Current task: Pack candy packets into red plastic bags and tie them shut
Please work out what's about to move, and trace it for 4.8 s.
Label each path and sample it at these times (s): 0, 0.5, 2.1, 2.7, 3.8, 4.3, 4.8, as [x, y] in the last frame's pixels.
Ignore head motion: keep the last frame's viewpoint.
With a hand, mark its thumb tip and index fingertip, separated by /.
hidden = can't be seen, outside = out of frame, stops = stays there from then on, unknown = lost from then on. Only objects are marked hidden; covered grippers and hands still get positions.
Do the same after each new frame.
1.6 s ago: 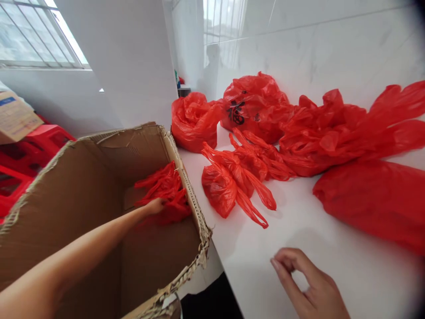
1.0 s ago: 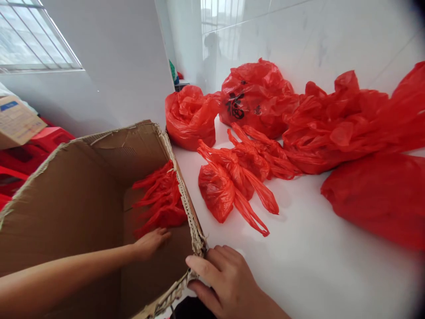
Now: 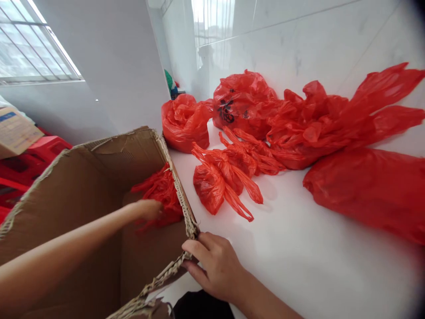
small tied red plastic bag: [209, 188] [209, 189] [169, 222] [169, 222] hidden hidden hidden
small tied red plastic bag: [228, 171] [228, 171] [228, 171] [220, 153] hidden hidden [172, 226]
left hand: [169, 201]/[168, 197] [209, 174]/[217, 174] [169, 169]/[167, 165] [210, 146]/[213, 141] unknown
right hand: [185, 263]/[184, 250] [189, 262]/[184, 246] [192, 260]/[182, 246] [196, 258]/[184, 245] stops

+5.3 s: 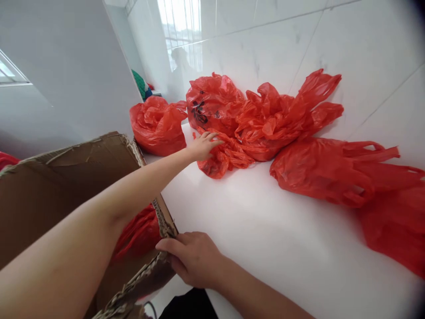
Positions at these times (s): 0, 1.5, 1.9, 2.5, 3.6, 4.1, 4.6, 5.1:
small tied red plastic bag: [214, 162] hidden [146, 242] [146, 242] [146, 242] hidden hidden hidden
small tied red plastic bag: [236, 157] [236, 157] [236, 157] [236, 157] hidden [136, 269] [142, 253] [142, 253]

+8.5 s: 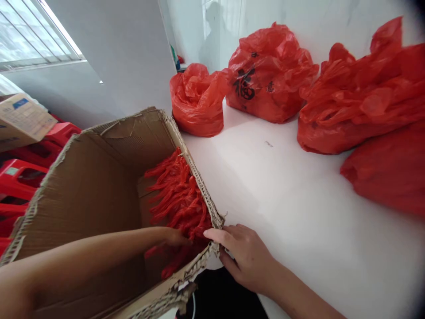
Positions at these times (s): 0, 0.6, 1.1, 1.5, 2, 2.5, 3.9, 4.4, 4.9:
right hand: [220, 247]/[204, 234] [288, 277]/[266, 249] unknown

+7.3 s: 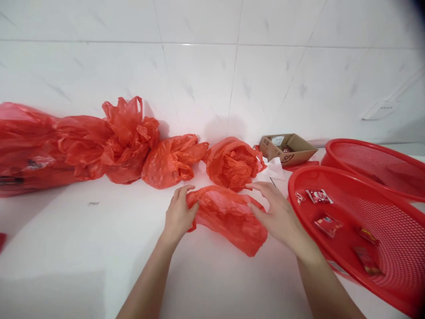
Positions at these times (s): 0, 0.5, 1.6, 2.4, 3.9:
thin red plastic bag with handles: [226, 217] [219, 221] [228, 217] [240, 233] [238, 237]
small red-and-white patterned candy: [299, 198] [299, 198] hidden hidden [233, 234]
red candy packet with white ends: [319, 197] [319, 197] hidden [252, 213] [245, 222]
square red candy packet: [328, 224] [328, 224] [328, 224] [328, 224] [344, 215]
left hand: [197, 201]/[195, 188] [198, 202]/[201, 197] [200, 208]/[203, 192] [210, 210]/[212, 194] [211, 208]/[211, 190]
right hand: [253, 204]/[246, 189] [249, 230]/[233, 209] unknown

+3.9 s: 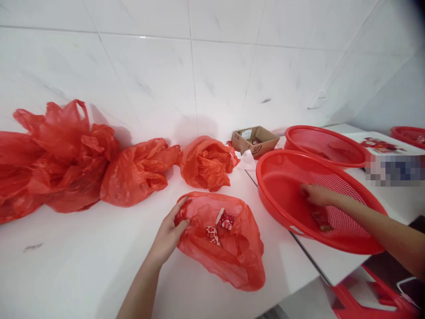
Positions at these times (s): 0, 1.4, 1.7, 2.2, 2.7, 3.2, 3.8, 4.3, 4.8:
thin red plastic bag with handles: [221, 239] [221, 238] [221, 241] [219, 240] [209, 242] [187, 243] [174, 233] [177, 222] [189, 232]
square red candy packet: [305, 192] [203, 229] [203, 229] [203, 229] hidden hidden hidden hidden hidden
long red snack packet: [321, 221] hidden [209, 226] hidden hidden hidden hidden hidden hidden
left hand: [190, 217]/[188, 197] [189, 222]/[186, 195] [190, 225]/[187, 196] [172, 241]/[177, 242] [146, 223]/[153, 231] [136, 177]/[140, 144] [172, 159]/[178, 183] [166, 204]/[180, 205] [172, 208]/[169, 215]

